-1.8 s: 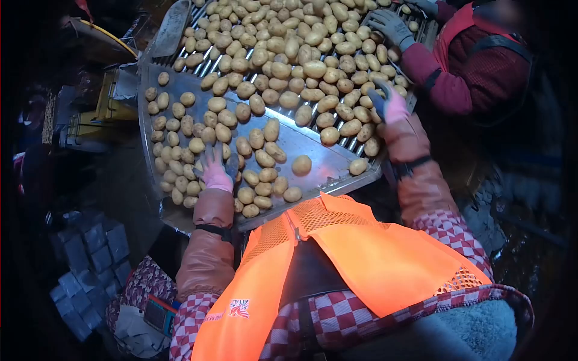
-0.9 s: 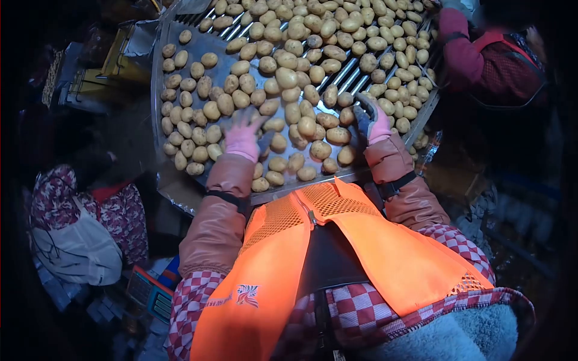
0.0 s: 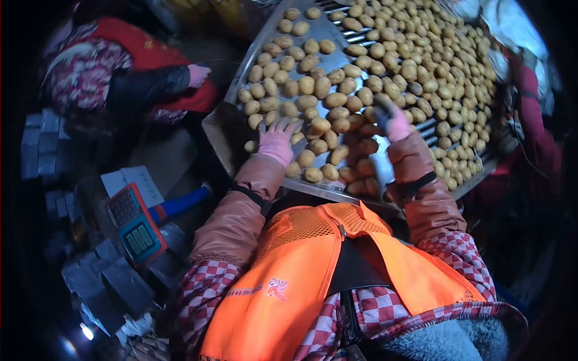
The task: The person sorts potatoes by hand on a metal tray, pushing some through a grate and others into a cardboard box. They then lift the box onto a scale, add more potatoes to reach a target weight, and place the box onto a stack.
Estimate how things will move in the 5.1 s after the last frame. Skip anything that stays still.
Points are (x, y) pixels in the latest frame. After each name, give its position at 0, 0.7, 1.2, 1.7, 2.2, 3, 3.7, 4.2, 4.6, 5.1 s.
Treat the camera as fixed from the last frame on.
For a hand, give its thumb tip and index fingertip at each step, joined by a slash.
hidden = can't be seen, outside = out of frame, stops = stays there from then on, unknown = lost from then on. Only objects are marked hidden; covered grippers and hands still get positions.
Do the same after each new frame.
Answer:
open brown cardboard box: (230, 140) (230, 140) (249, 155) (242, 156) (241, 158) (241, 158) (238, 162) (233, 164) (238, 173) (249, 151)
left hand: (301, 142)/(300, 122) (280, 153)/(277, 139) (241, 186)/(239, 188) (234, 188)/(230, 191) (231, 193)/(231, 193) (234, 190)/(231, 190) (231, 190)/(227, 189) (233, 189)/(228, 186) (231, 187)/(227, 184) (257, 158)/(248, 145)
right hand: (372, 112)/(375, 99) (347, 109)/(347, 90) (305, 118)/(312, 96) (277, 143)/(269, 110) (349, 167)/(342, 134) (254, 165)/(243, 138) (288, 96)/(301, 79) (411, 95)/(421, 89) (378, 127)/(386, 112) (384, 101)/(394, 88)

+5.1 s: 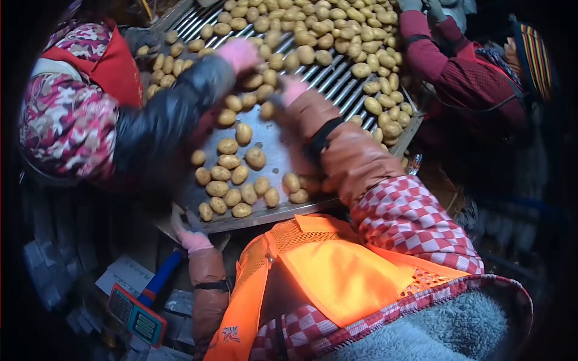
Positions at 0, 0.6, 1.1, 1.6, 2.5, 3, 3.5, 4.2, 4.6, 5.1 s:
round yellow potato: hidden hidden hidden hidden (316, 182) (365, 199) hidden hidden hidden hidden
left hand: (189, 215)/(176, 208) (219, 197)/(204, 187) (214, 200)/(202, 190) (257, 180)/(256, 158) (258, 164)/(261, 145) (366, 194)/(368, 158) (260, 170)/(256, 159) (257, 183)/(253, 168) (221, 169)/(218, 156) (252, 129)/(254, 118)
right hand: (274, 98)/(281, 78) (354, 124)/(368, 114) (350, 73)/(351, 59) (366, 116)/(368, 115) (314, 164)/(300, 158) (370, 171)/(359, 160) (384, 157)/(390, 145) (274, 175)/(274, 158) (299, 138)/(309, 118) (285, 138)/(275, 132)

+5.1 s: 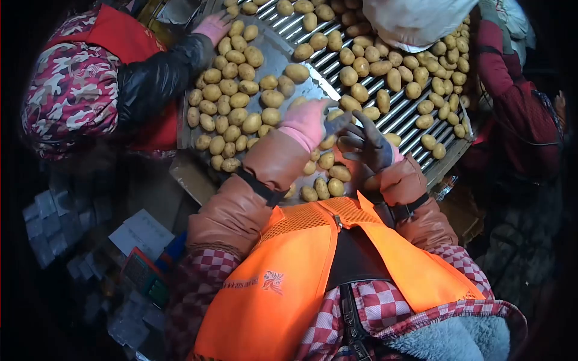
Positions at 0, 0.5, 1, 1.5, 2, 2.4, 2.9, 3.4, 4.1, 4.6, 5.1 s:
small yellow potato: hidden (322, 137) (366, 177) hidden hidden hidden hidden hidden hidden hidden hidden
left hand: (320, 111)/(324, 100) (286, 102)/(277, 99) (274, 129)/(275, 111) (276, 159)/(279, 139) (290, 192)/(287, 170) (246, 193)/(241, 176) (280, 119)/(248, 101) (296, 170)/(284, 144) (298, 193)/(299, 173) (241, 121)/(237, 100) (244, 177)/(242, 160)
right hand: (362, 130)/(348, 121) (344, 110)/(319, 119) (386, 178)/(374, 167) (437, 242)/(436, 240) (406, 175)/(407, 160) (334, 188)/(338, 154) (375, 93)/(394, 77) (347, 179)/(340, 163) (306, 125)/(308, 94) (391, 148)/(397, 133) (381, 164)/(384, 146)

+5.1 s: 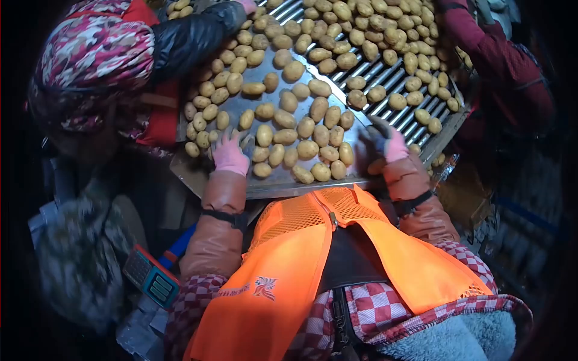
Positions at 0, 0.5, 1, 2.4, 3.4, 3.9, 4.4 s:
left hand: (243, 147)/(242, 132) (280, 155)/(286, 137) (266, 68)/(258, 49) (223, 154)/(217, 145) (269, 81)/(273, 69) (238, 145)/(235, 136) (216, 204)/(204, 204)
right hand: (367, 132)/(370, 116) (327, 106)/(341, 87) (366, 129)/(371, 115) (278, 106)/(275, 90) (345, 107)/(352, 95) (339, 131)/(338, 117) (316, 151)/(312, 123)

